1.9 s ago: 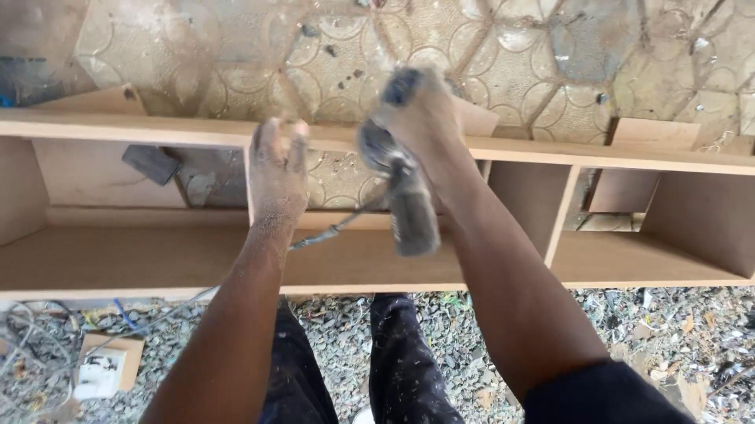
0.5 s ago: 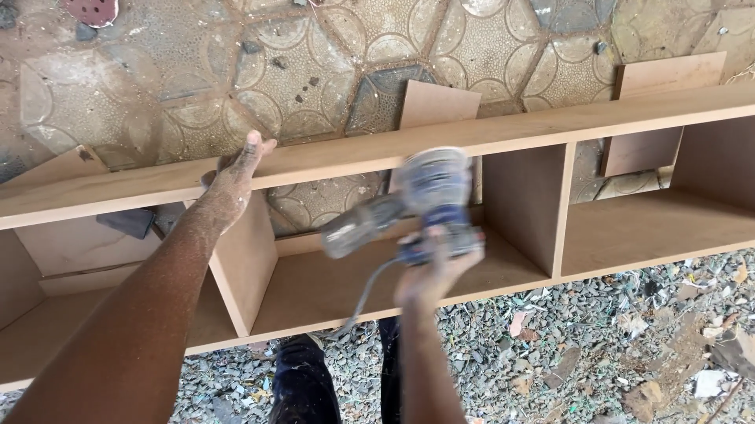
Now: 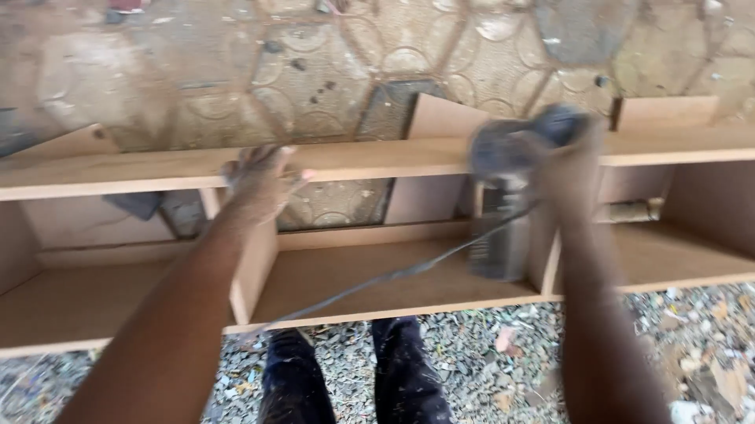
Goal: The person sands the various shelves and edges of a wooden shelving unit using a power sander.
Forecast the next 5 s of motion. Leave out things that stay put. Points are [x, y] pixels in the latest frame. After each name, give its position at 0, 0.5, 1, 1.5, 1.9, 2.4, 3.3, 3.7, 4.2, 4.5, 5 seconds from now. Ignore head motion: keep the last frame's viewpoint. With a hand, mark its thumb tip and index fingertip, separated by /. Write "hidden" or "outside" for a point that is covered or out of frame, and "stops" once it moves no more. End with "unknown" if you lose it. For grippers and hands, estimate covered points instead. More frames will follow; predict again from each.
blue and black orbital power sander: [519, 159] [423, 153] outside outside outside [437, 170] [461, 192] [442, 198] [272, 184] [380, 185] [694, 171]
left hand: [309, 172]/[294, 147] [252, 139]/[247, 115] outside outside outside [337, 176]/[301, 146] [349, 158]/[335, 139] [344, 251]/[335, 235] [264, 240]/[249, 202] [400, 214]/[370, 186] outside/[717, 156]
right hand: [517, 135]/[560, 120] [397, 103]/[429, 104] outside outside outside [430, 130]/[451, 120] [437, 208]/[477, 170] [442, 187]/[482, 170] [255, 199]/[275, 152] [360, 194]/[403, 167] outside/[722, 154]

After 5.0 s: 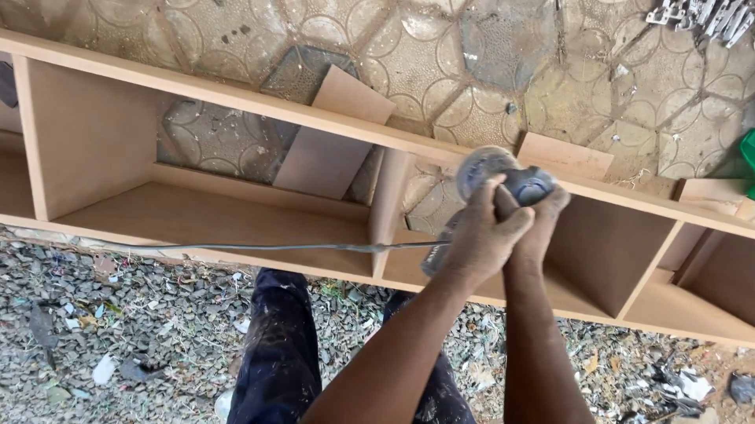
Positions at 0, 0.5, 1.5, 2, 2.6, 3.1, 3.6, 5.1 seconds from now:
blue and black orbital power sander: [498, 188] [437, 164] [378, 290] [348, 308] [383, 308] [389, 248] [386, 207] [454, 147]
left hand: [547, 214]/[516, 178] [473, 201]/[450, 182] [386, 324]/[380, 309] [358, 337]/[347, 319] [395, 334]/[380, 311] [455, 258]/[429, 238] [404, 235]/[382, 244] [465, 149]/[433, 138]
right hand: [575, 195]/[532, 183] [420, 199]/[449, 152] [405, 302]/[388, 278] [355, 332]/[361, 304] [414, 317]/[414, 310] [423, 276]/[422, 264] [385, 235]/[403, 194] [431, 158]/[462, 135]

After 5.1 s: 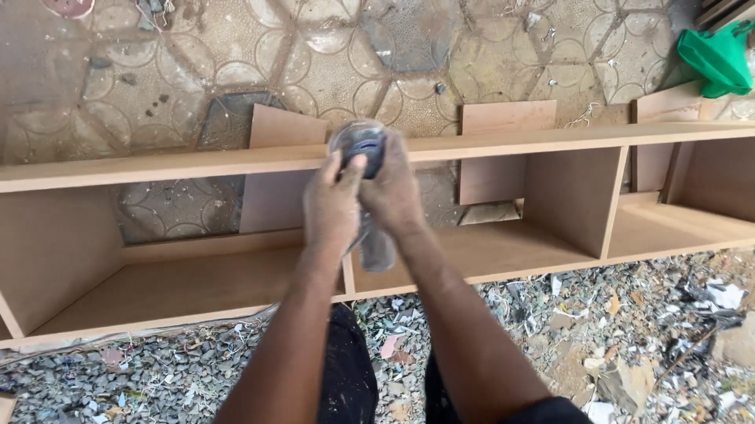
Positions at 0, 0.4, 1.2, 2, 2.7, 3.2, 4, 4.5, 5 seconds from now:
blue and black orbital power sander: [361, 153] [529, 141] [509, 135] [498, 173] [541, 163] [492, 142] [571, 127] outside [679, 198]
left hand: [365, 154]/[343, 151] [550, 139]/[519, 129] [376, 150]/[372, 144] [395, 125]/[393, 145] [401, 185]/[399, 138] [340, 187]/[301, 154] [460, 165]/[420, 147] [581, 147]/[592, 119] [589, 145]/[597, 120]
right hand: [343, 171]/[368, 140] [521, 159]/[545, 135] [493, 110]/[502, 102] [485, 188]/[524, 168] [545, 158]/[576, 144] [497, 115]/[514, 100] [570, 97]/[567, 102] outside [691, 229]/[670, 198]

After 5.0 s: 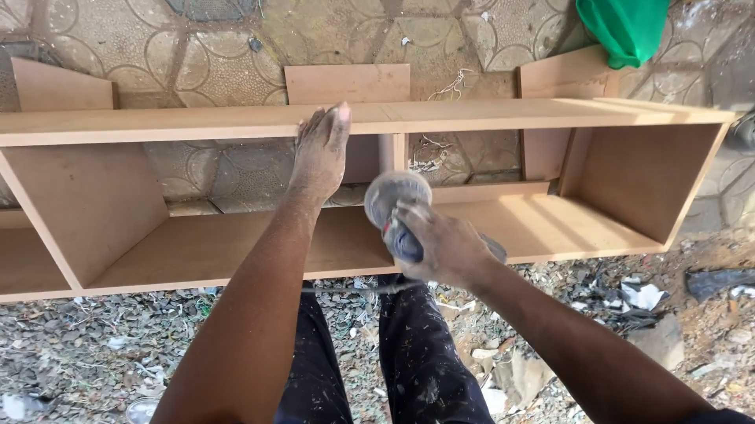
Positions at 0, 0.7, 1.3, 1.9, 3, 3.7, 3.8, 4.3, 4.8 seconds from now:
blue and black orbital power sander: [403, 218] [398, 274] [422, 205] [403, 211] [305, 310] [456, 294] [442, 294] [586, 262] [461, 298]
left hand: [343, 137]/[348, 104] [355, 162]/[347, 134] [368, 213]/[360, 187] [413, 232]/[395, 200] [303, 346]/[298, 327] [483, 331]/[453, 300] [468, 320]/[428, 301] [593, 249]/[573, 263] [451, 339]/[445, 317]
right hand: [402, 260]/[398, 216] [390, 323]/[394, 281] [404, 227]/[445, 194] [390, 227]/[423, 197] [287, 338]/[302, 311] [430, 312]/[465, 291] [417, 310]/[449, 281] [570, 255]/[594, 247] [440, 329]/[470, 302]

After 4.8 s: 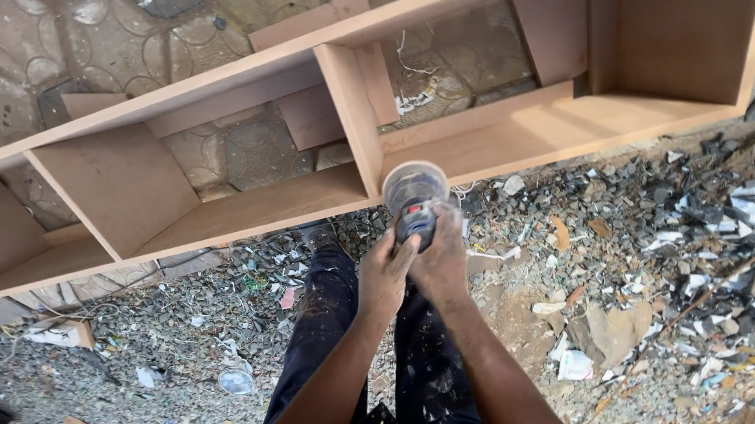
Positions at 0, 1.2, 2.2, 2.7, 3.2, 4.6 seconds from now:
blue and black orbital power sander: [415, 206] [271, 103] [214, 252] [380, 213] [616, 148] [454, 174]
left hand: [405, 250]/[401, 229] [260, 150]/[304, 117] [197, 277]/[205, 267] [380, 241]/[376, 211] [643, 178]/[621, 146] [460, 195]/[439, 170]
right hand: [396, 243]/[431, 210] [294, 124]/[311, 65] [209, 285]/[231, 252] [367, 230]/[419, 214] [628, 156]/[654, 151] [437, 188]/[472, 172]

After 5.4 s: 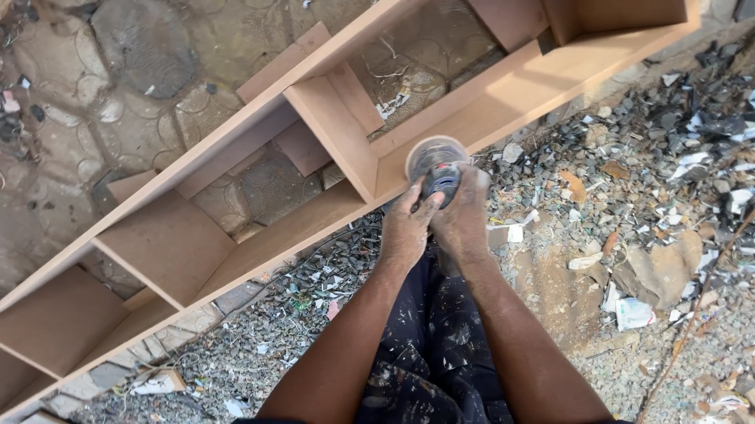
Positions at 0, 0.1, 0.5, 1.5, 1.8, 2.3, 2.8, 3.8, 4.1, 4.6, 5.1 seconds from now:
blue and black orbital power sander: [438, 172] [448, 169] [559, 124] [712, 47] [671, 68] [625, 97] [580, 83] [408, 188] [374, 216] [456, 184] [614, 93]
left hand: [445, 193]/[428, 178] [450, 187]/[432, 171] [570, 141]/[543, 123] [754, 64]/[696, 57] [705, 93]/[653, 85] [655, 117]/[609, 107] [592, 107]/[564, 98] [409, 215]/[407, 202] [391, 228]/[380, 214] [480, 210]/[454, 189] [651, 132]/[609, 99]
right hand: [421, 195]/[454, 169] [435, 191]/[466, 164] [561, 139]/[590, 119] [690, 78]/[728, 48] [654, 99]/[689, 70] [603, 133]/[649, 91] [570, 83]/[615, 7] [406, 210]/[427, 174] [375, 224]/[391, 211] [459, 206]/[491, 177] [679, 70]/[655, 82]

